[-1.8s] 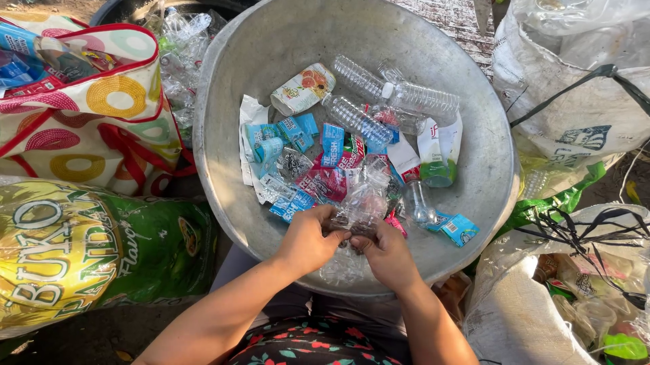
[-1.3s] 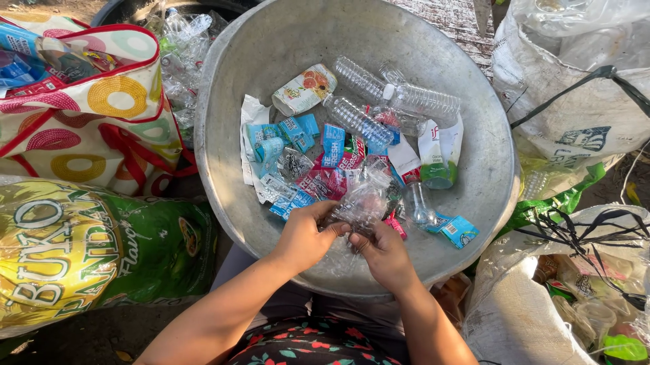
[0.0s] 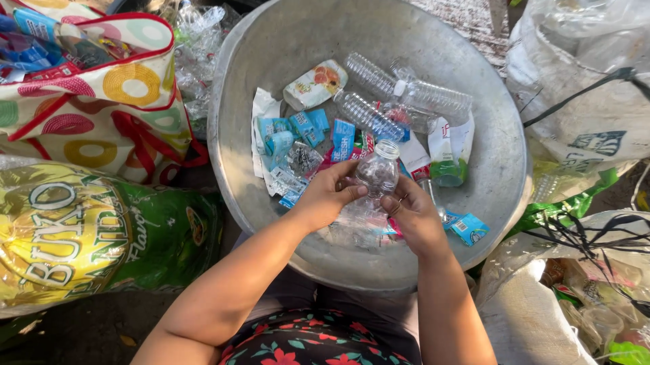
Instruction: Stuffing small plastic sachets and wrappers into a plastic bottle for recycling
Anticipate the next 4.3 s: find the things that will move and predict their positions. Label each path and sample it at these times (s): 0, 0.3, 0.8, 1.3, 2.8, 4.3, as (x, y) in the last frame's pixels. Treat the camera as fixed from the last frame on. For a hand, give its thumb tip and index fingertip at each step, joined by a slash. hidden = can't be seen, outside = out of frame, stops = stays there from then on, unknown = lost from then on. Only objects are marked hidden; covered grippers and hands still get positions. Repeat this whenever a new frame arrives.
crumpled clear plastic bottle: (370, 193) (374, 189) (370, 191) (368, 200) (361, 205) (364, 198)
left hand: (369, 190)/(366, 165) (374, 191)/(369, 182) (369, 184)/(365, 178) (377, 180)/(366, 184) (373, 173)/(366, 164) (370, 178)/(370, 175)
right hand: (374, 195)/(377, 173) (373, 197)/(370, 191) (370, 191)/(374, 175) (365, 178)/(374, 175) (373, 180)/(371, 186) (369, 189)/(372, 182)

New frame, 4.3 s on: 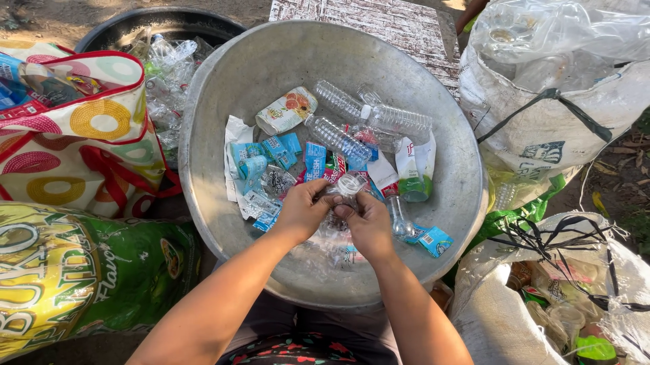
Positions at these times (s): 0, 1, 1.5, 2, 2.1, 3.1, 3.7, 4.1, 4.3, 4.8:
left hand: (340, 198)/(340, 195) (333, 188)/(330, 195) (344, 196)/(340, 195) (341, 196)/(335, 199) (341, 195)/(336, 199) (330, 179)/(333, 209) (338, 184)/(336, 200) (337, 186)/(328, 203) (337, 186)/(323, 207) (344, 201)/(338, 198)
right hand: (340, 208)/(343, 201) (348, 196)/(346, 207) (352, 188)/(347, 201) (348, 198)/(346, 205) (347, 196)/(347, 204) (354, 190)/(348, 225) (355, 193)/(354, 225) (354, 193)/(355, 215) (352, 195)/(350, 221) (352, 195)/(348, 211)

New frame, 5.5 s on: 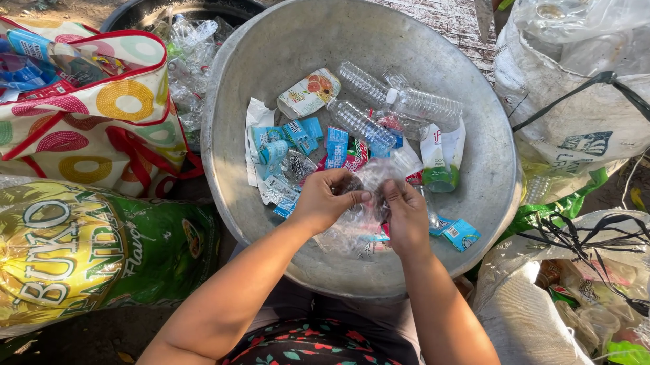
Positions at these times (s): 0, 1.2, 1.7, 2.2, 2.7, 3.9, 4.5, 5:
crumpled clear plastic bottle: (366, 198) (363, 195) (364, 187) (366, 191) (365, 195) (372, 180) (367, 173) (375, 171)
left hand: (372, 197)/(361, 194) (354, 174)/(344, 203) (359, 182)/(347, 197) (363, 186)/(352, 209) (356, 181)/(345, 212) (362, 212)/(353, 216) (352, 197)/(349, 208) (358, 211)/(352, 205)
right hand: (388, 179)/(379, 192) (374, 188)/(372, 201) (359, 197)/(357, 203) (367, 188)/(363, 212) (383, 177)/(376, 204) (372, 188)/(373, 196) (362, 192)/(358, 205) (365, 200)/(363, 202)

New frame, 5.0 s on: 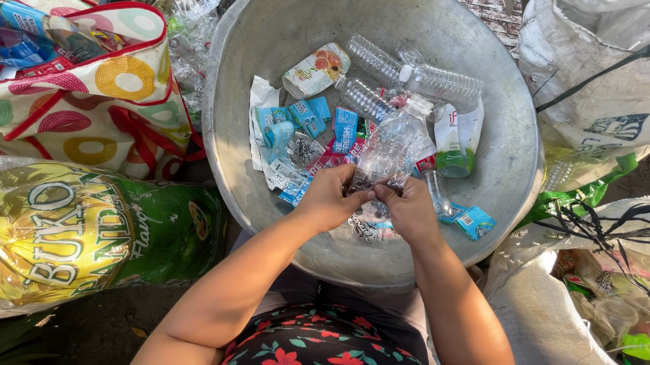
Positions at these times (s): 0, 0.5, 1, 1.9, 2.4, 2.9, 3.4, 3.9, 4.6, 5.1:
crumpled clear plastic bottle: (391, 155) (390, 140) (403, 140) (400, 159) (386, 170) (382, 171) (377, 191) (366, 209) (364, 212) (365, 218)
left hand: (372, 196)/(366, 191) (372, 182)/(365, 182) (382, 179)/(379, 203) (370, 182)/(366, 190) (371, 180)/(362, 191) (373, 176)/(364, 185) (371, 180)/(353, 196) (368, 173)/(357, 190) (372, 176)/(369, 166) (369, 179)/(360, 187)
right hand: (379, 186)/(378, 187) (373, 190)/(369, 189) (374, 194)/(372, 190) (383, 181)/(384, 186) (386, 172)/(382, 187) (383, 176)/(378, 192) (387, 174)/(389, 192) (378, 175)/(380, 196) (377, 178)/(378, 203) (370, 183)/(384, 204)

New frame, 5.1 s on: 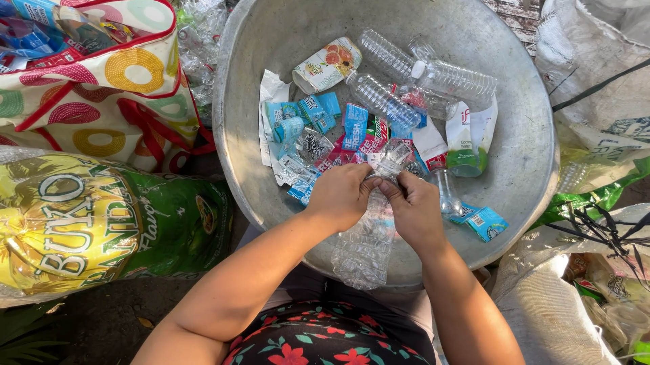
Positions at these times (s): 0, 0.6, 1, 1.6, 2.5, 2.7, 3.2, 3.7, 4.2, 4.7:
crumpled clear plastic bottle: (372, 216) (378, 201) (374, 208) (383, 193) (391, 182) (393, 175) (391, 170) (394, 147) (400, 145) (390, 139)
left hand: (377, 177)/(367, 185) (378, 181)/(370, 187) (376, 180)/(368, 185) (378, 185)/(371, 187) (377, 178)/(370, 192) (390, 189)/(371, 193) (380, 183)/(374, 184) (381, 183)/(367, 185) (376, 176)/(363, 200) (372, 165)/(356, 194)
right hand: (378, 181)/(391, 202) (386, 173)/(390, 175) (376, 187)/(382, 192) (384, 181)/(383, 190) (387, 180)/(386, 189) (392, 174)/(390, 189) (383, 181)/(378, 189) (375, 186)/(373, 192) (386, 183)/(381, 197) (385, 180)/(393, 206)

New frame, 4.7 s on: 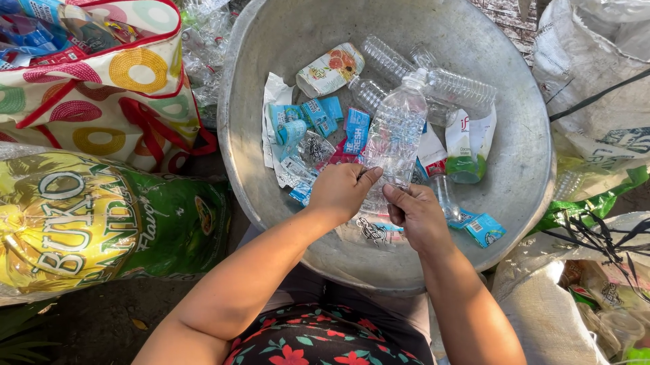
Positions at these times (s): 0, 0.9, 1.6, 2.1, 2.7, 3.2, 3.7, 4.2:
crumpled clear plastic bottle: (394, 142) (328, 152) (185, 16) hidden hidden hidden hidden hidden
ribbed clear uncapped plastic bottle: (376, 100) (376, 100) (376, 100) (389, 111) (406, 113) (404, 114) (406, 120) (400, 118)
left hand: (376, 166)/(359, 195) (311, 212)/(296, 152) (315, 98)/(302, 72) (403, 193)/(391, 179) (394, 169)/(389, 140) (385, 177)/(380, 151) (382, 166)/(381, 158) (388, 179)/(382, 148)
right hand: (387, 183)/(395, 208) (351, 209)/(356, 171) (428, 91)/(438, 76) (399, 147)/(420, 120) (408, 170)/(413, 148) (385, 180)/(392, 155) (389, 170)/(394, 158) (390, 174)/(398, 154)

